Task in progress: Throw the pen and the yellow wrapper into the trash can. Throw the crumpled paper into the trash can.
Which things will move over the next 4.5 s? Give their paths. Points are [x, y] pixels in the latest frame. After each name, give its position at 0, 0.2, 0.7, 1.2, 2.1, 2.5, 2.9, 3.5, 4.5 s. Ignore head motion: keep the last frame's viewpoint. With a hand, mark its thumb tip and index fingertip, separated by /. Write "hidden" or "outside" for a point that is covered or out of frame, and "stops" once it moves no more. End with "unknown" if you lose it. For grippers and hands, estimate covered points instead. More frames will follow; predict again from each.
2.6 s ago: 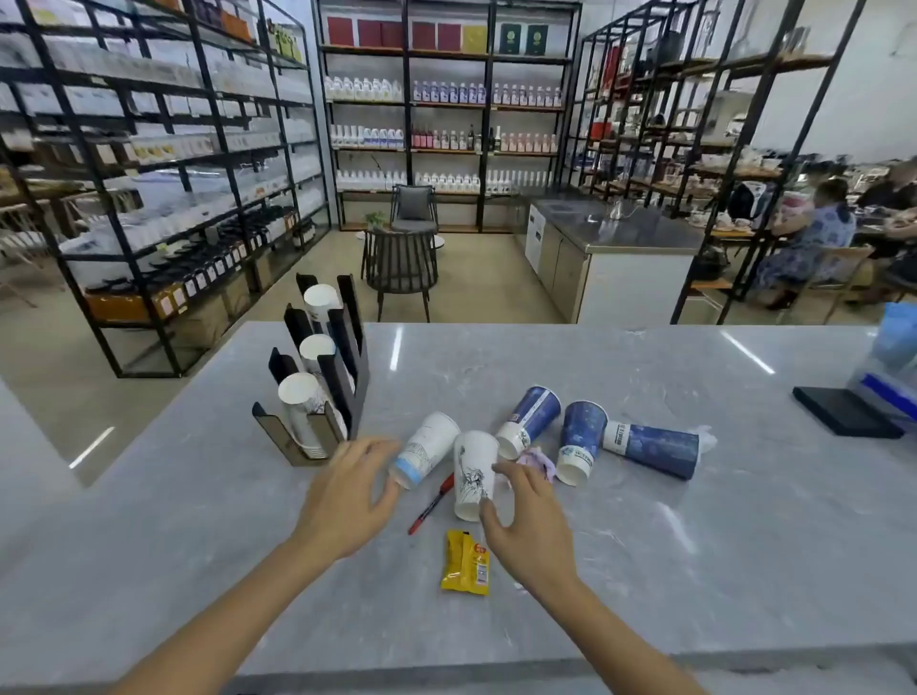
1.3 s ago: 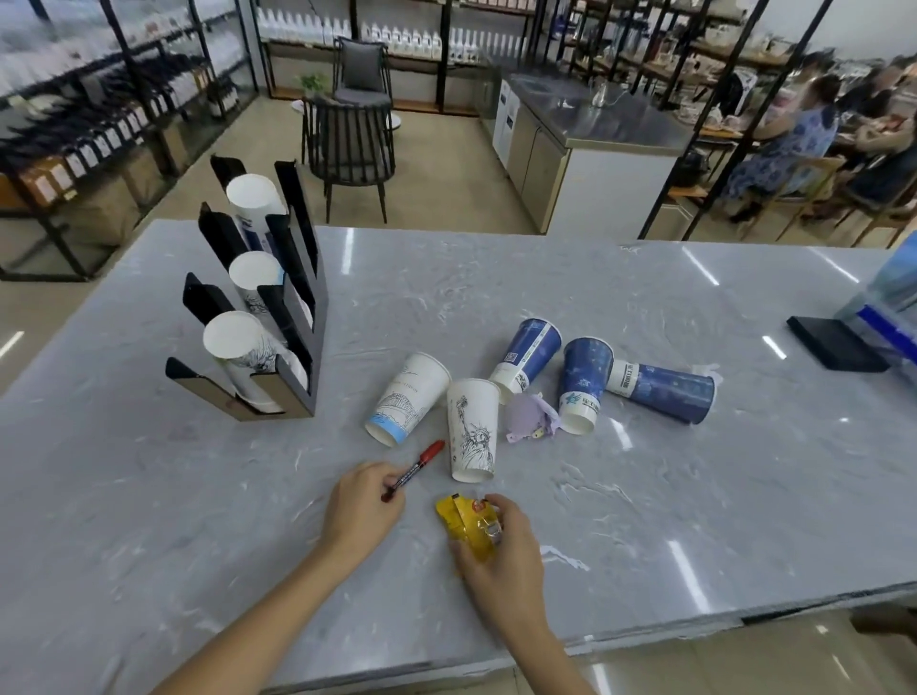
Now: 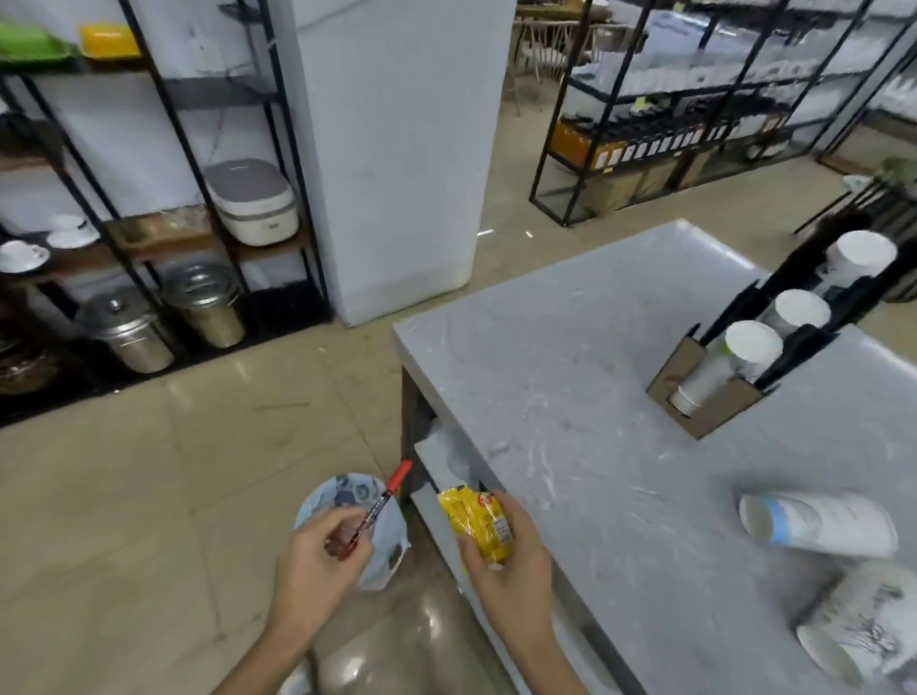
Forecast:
red pen: [375, 509] [312, 515] [280, 539] [316, 533] [330, 525] [330, 525] [330, 525] hidden hidden
yellow wrapper: [477, 520] [412, 517] [353, 517] [350, 529] [353, 534] [353, 534] [353, 534] hidden hidden
left hand: [365, 543]/[376, 522] [306, 552]/[307, 528] [273, 563]/[276, 552] [310, 548]/[312, 545] [323, 544]/[323, 528] [299, 528]/[303, 513] [284, 532]/[291, 511] [367, 509]/[384, 478] outside
right hand: [461, 539]/[491, 494] [396, 536]/[425, 493] [341, 516]/[359, 516] [344, 534]/[360, 521] [349, 533]/[354, 519] [350, 525]/[362, 505] [333, 519]/[352, 485] [423, 541]/[451, 507] outside

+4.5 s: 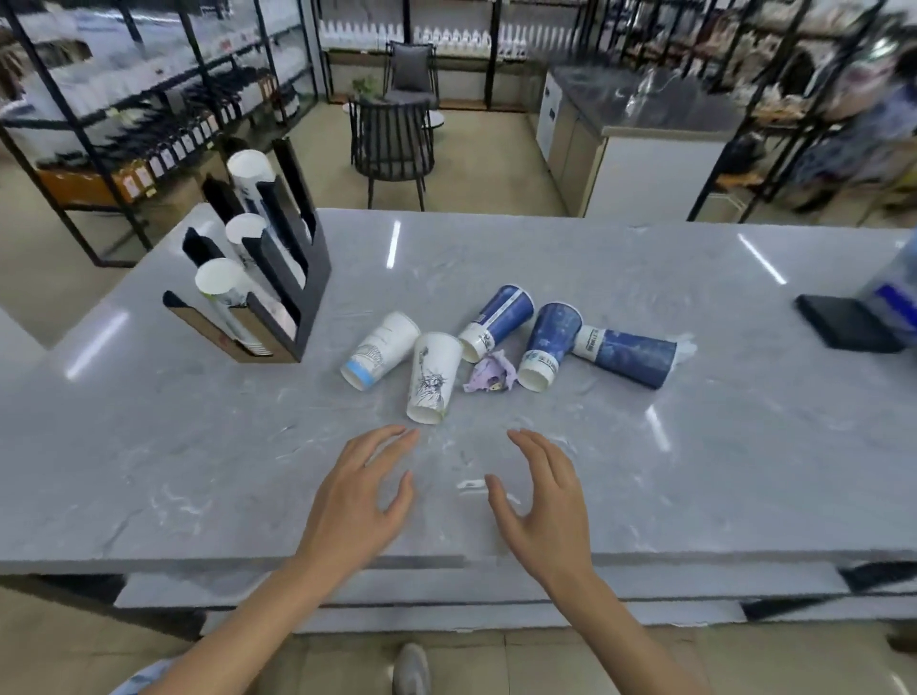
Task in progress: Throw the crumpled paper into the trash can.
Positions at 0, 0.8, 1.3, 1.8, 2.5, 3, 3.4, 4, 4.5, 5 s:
crumpled purple paper: [490, 374] [490, 374] [490, 374] [495, 391] [518, 410] [531, 434] [482, 507] outside outside outside
crumpled white paper: [685, 347] [685, 347] [677, 348] [670, 350] [705, 369] [692, 401] [615, 463] [398, 620] outside outside
left hand: [407, 475]/[416, 435] [527, 386]/[518, 347] [534, 384]/[504, 369] [520, 401]/[510, 384] [532, 417]/[533, 395] [546, 442]/[549, 419] [501, 515]/[501, 491] outside outside outside
right hand: [492, 477]/[510, 436] [663, 369]/[673, 352] [679, 357]/[674, 329] [668, 365]/[661, 346] [698, 373]/[695, 352] [687, 412]/[685, 386] [613, 476]/[606, 448] [401, 645]/[380, 603] outside outside

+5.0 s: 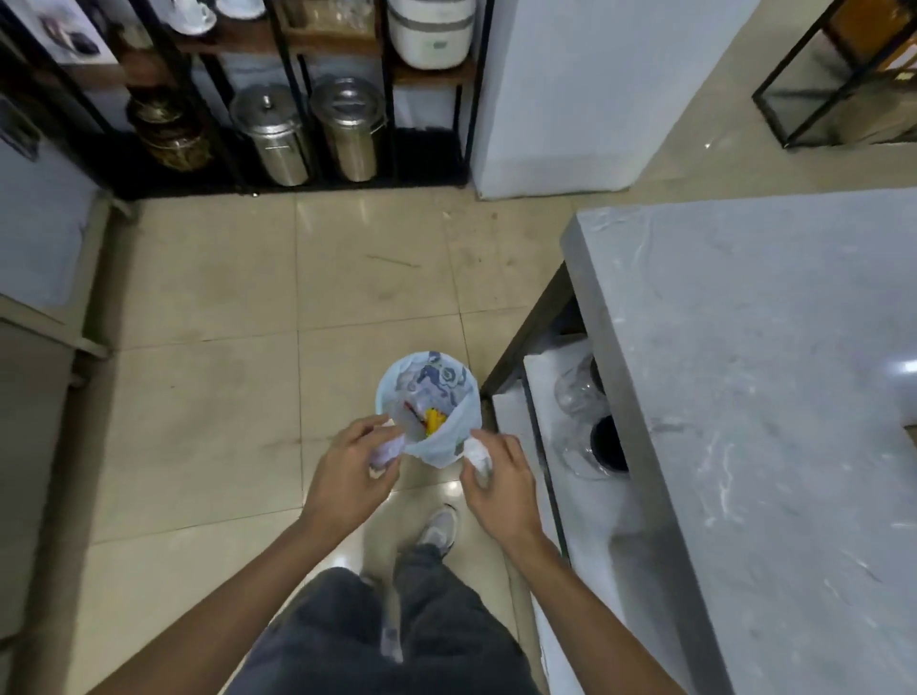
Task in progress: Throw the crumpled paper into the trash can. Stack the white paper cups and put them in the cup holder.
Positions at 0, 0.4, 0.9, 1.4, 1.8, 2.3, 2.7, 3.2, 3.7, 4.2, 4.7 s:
crumpled purple paper: [387, 451] [396, 421] [408, 405] [418, 397] [418, 397] hidden hidden hidden hidden hidden hidden
crumpled white paper: [476, 456] [450, 423] [432, 405] hidden hidden hidden hidden hidden hidden hidden hidden
left hand: [393, 469]/[398, 435] [404, 432]/[407, 417] [410, 414]/[413, 404] [410, 421]/[414, 401] [404, 401]/[411, 382] [399, 412]/[415, 381] [447, 415]/[478, 387] [682, 542]/[736, 523] outside outside outside
right hand: [468, 468]/[471, 435] [442, 427]/[449, 409] [426, 408]/[431, 397] [427, 402]/[431, 392] [429, 394]/[439, 383] [441, 405]/[463, 384] [496, 454]/[532, 437] [731, 654]/[801, 659] outside outside outside

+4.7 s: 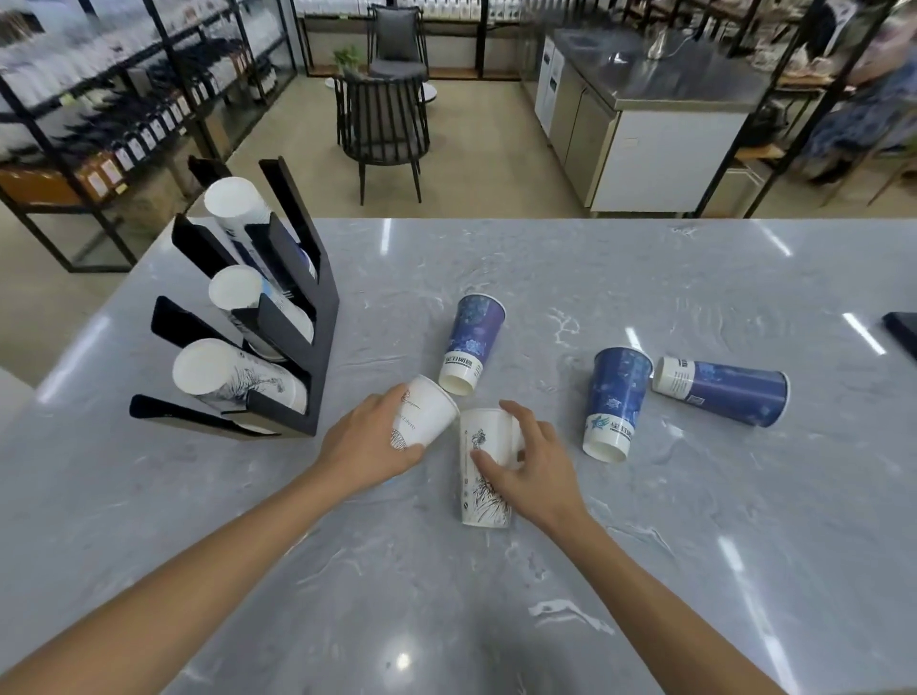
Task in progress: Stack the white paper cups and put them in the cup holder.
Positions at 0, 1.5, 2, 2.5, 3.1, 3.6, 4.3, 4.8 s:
white paper cup with blue band: [418, 416] [386, 483] [411, 484] [407, 488] [375, 527] [358, 540] [355, 527] [355, 527]
white paper cup with statue drawing: [487, 466] [471, 459] [476, 478] [448, 477] [374, 489] [352, 501] [349, 508] [349, 508]
left hand: [420, 450]/[405, 386] [366, 521]/[393, 445] [388, 521]/[416, 449] [390, 531]/[410, 447] [360, 555]/[352, 474] [341, 571]/[325, 486] [357, 453]/[366, 397] [474, 395]/[469, 367]
right hand: [478, 451]/[505, 402] [495, 485]/[519, 433] [473, 530]/[471, 428] [444, 537]/[456, 415] [389, 539]/[389, 470] [369, 557]/[375, 482] [436, 492]/[461, 426] [595, 446]/[595, 407]

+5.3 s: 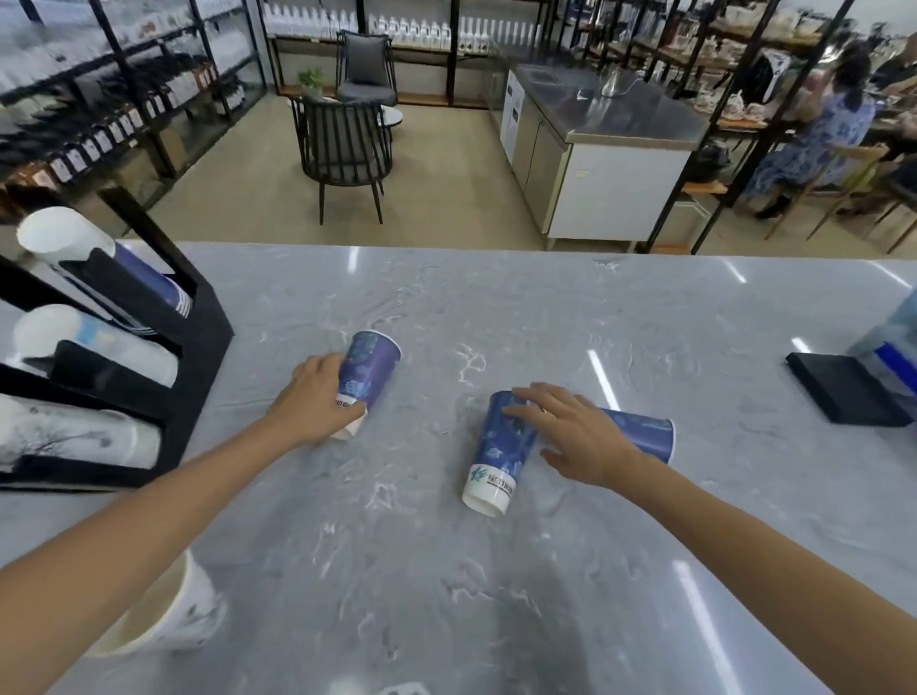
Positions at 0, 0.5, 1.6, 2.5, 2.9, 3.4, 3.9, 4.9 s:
blue paper cup: [364, 377] [357, 378] [395, 407] [407, 419] [407, 440] [416, 483] [416, 488] [404, 514]
blue paper cup: [500, 451] [492, 448] [467, 402] [471, 411] [456, 408] [414, 439] [412, 445] [393, 494]
left hand: [361, 408]/[341, 373] [369, 408]/[342, 368] [364, 434]/[394, 373] [389, 452]/[415, 387] [407, 475]/[409, 393] [397, 496]/[392, 445] [398, 511]/[391, 472] [382, 586]/[374, 521]
right hand: [549, 451]/[510, 404] [531, 441]/[490, 400] [468, 439]/[462, 358] [454, 466]/[456, 382] [440, 463]/[436, 404] [434, 493]/[434, 438] [428, 507]/[429, 449] [403, 576]/[414, 507]

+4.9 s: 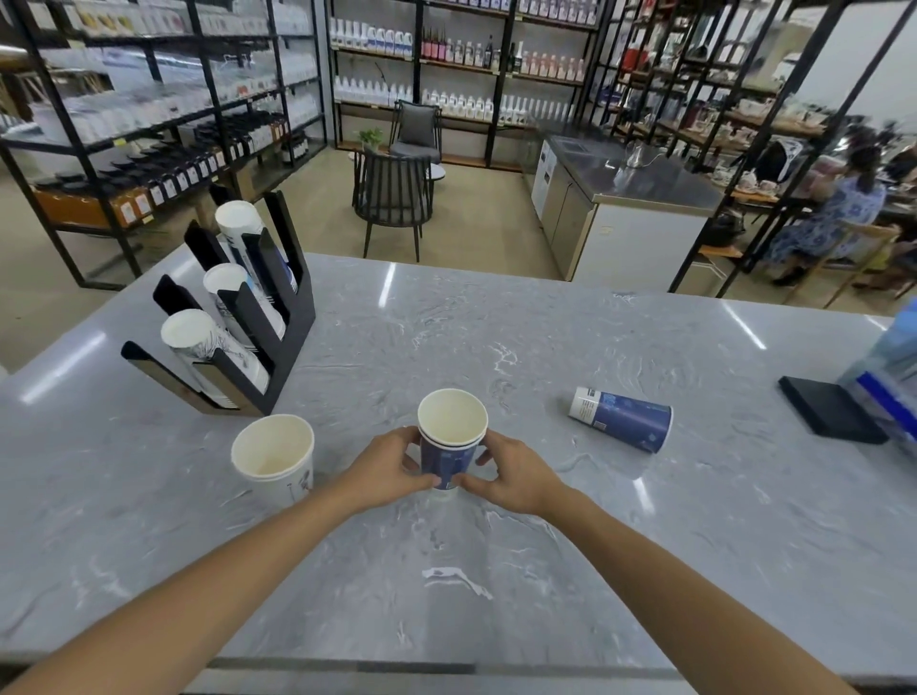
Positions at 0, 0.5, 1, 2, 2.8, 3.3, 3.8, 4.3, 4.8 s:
blue paper cup: [447, 460] [449, 460] [471, 450] [516, 389] [547, 383] [550, 386] [521, 411] [495, 450] [493, 450]
blue paper cup: [451, 418] [453, 418] [481, 410] [551, 383] [582, 388] [590, 388] [534, 399] [498, 440] [490, 430]
blue paper cup: [623, 418] [623, 418] [623, 418] [621, 417] [609, 396] [600, 389] [555, 388] [493, 409] [486, 402]
left hand: [439, 482]/[433, 442] [452, 485]/[440, 438] [474, 471]/[459, 422] [514, 413]/[508, 385] [538, 402]/[539, 367] [545, 406]/[544, 368] [533, 432]/[524, 383] [494, 466]/[487, 421] [481, 472]/[460, 432]
right hand: [456, 476]/[464, 435] [453, 476]/[466, 433] [479, 464]/[483, 430] [642, 450]/[648, 397] [623, 426]/[624, 365] [590, 423]/[591, 347] [552, 433]/[541, 397] [510, 459]/[502, 429] [523, 466]/[513, 431]

